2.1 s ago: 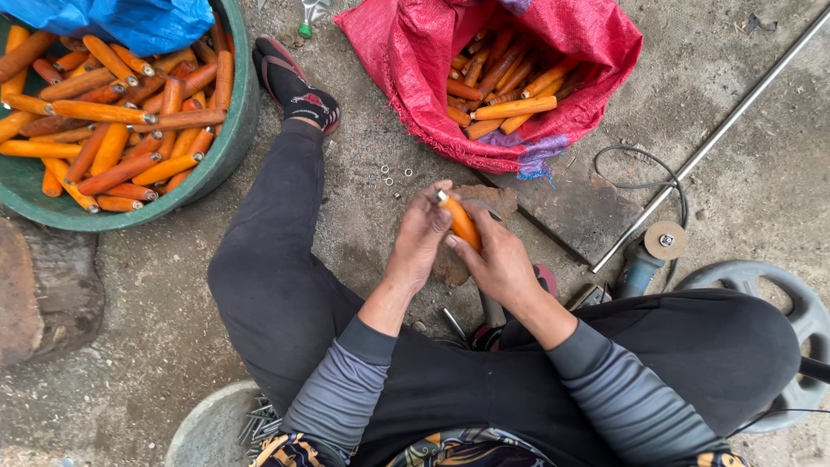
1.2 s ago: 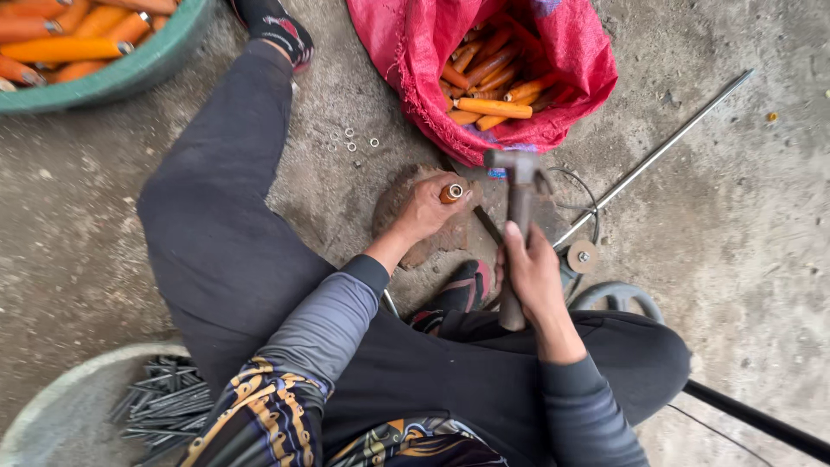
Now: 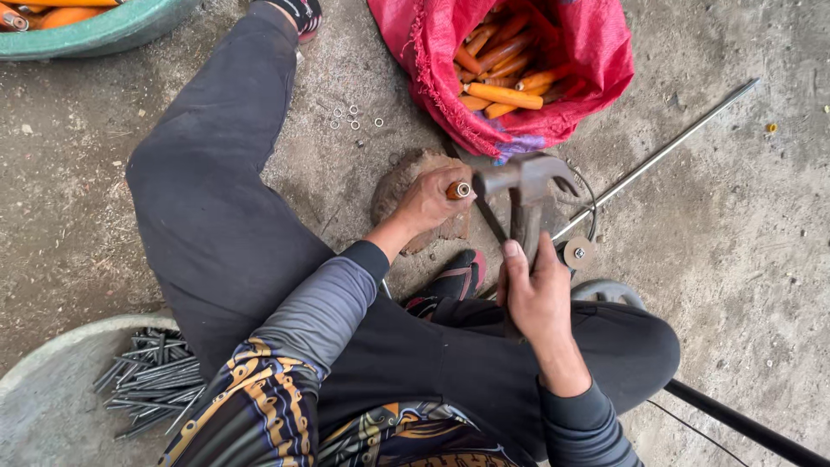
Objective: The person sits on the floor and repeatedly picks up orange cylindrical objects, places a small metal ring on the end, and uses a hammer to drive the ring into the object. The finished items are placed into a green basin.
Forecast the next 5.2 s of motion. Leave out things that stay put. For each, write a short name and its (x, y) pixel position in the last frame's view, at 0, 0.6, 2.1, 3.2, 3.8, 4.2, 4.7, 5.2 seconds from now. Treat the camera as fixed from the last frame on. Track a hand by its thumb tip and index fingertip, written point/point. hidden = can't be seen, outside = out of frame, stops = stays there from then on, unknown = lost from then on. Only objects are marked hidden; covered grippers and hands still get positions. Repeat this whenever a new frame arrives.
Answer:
claw hammer: (527, 230) (513, 236) (511, 238) (492, 236) (492, 240) (530, 239) (521, 237) (521, 237)
small metal ring: (463, 189) hidden (465, 177) hidden hidden (479, 143) (486, 142) (477, 181)
left hand: (469, 202)/(468, 185) (468, 205)/(468, 183) (481, 196)/(472, 180) (478, 208)/(487, 182) (477, 208)/(487, 176) (490, 173)/(477, 148) (482, 159)/(492, 164) (492, 196)/(484, 182)
right hand: (502, 245)/(505, 255) (492, 244)/(504, 252) (501, 236)/(498, 252) (487, 242)/(505, 241) (481, 242)/(496, 244) (529, 228)/(516, 249) (523, 228)/(511, 252) (516, 231)/(506, 248)

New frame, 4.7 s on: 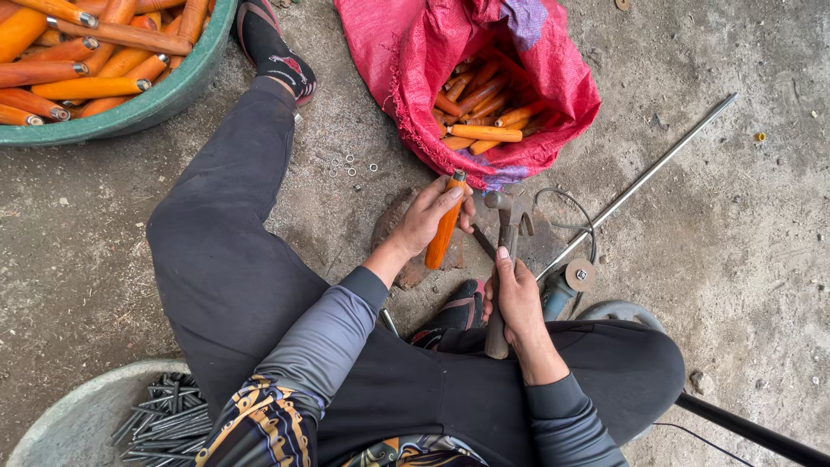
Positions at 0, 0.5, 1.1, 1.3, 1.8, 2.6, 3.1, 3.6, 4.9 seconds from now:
orange cylindrical handle: (445, 224) (451, 215) hidden hidden hidden (455, 221) (438, 230) (440, 225) outside
claw hammer: (503, 259) (502, 260) (487, 253) (483, 254) (481, 263) (503, 254) (519, 243) (470, 281) (457, 245)
small metal ring: (459, 175) (457, 211) hidden hidden hidden hidden (454, 189) (453, 170) hidden
left hand: (457, 191)/(468, 194) (472, 224)/(464, 212) (464, 232)/(464, 214) (465, 232)/(468, 202) (467, 235)/(468, 208) (469, 231)/(464, 216) (468, 212)/(458, 194) (466, 192)/(461, 188) (328, 180)/(325, 169)
right hand: (503, 250)/(496, 275) (497, 254)/(490, 271) (484, 263)/(498, 263) (476, 265)/(489, 268) (474, 267)/(484, 266) (484, 265)/(494, 270) (507, 236)/(506, 257) (451, 253)/(453, 276) (435, 266)/(448, 258)

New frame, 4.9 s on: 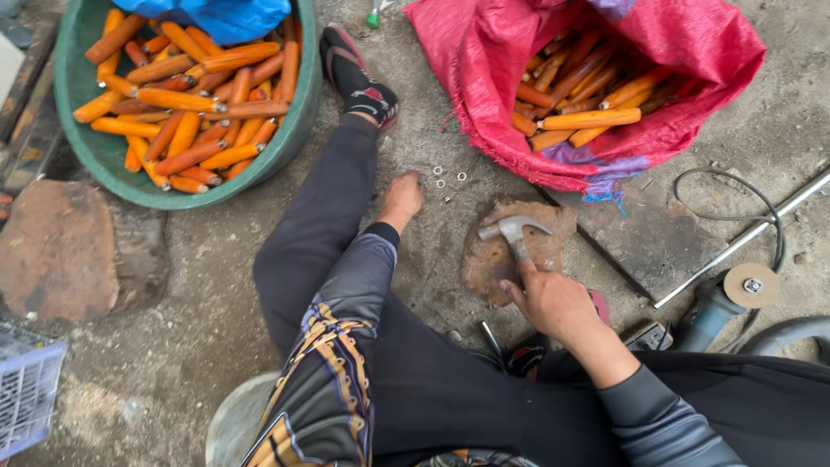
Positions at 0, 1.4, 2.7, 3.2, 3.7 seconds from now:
claw hammer: (523, 259) (532, 264) (532, 264) (528, 290) (597, 280)
dark orange cylindrical handle: hidden (668, 104) (528, 276) (502, 215) (527, 229)
small metal ring: hidden (435, 166) (513, 250) (502, 204) (533, 224)
left hand: (416, 185)/(415, 173) (425, 164)/(430, 168) (517, 262)/(513, 245) (526, 228)/(517, 217) (546, 230)/(529, 228)
right hand: (504, 280)/(525, 269) (667, 66)/(667, 68) (516, 294)/(534, 268) (524, 289)/(555, 264) (578, 285)/(591, 301)

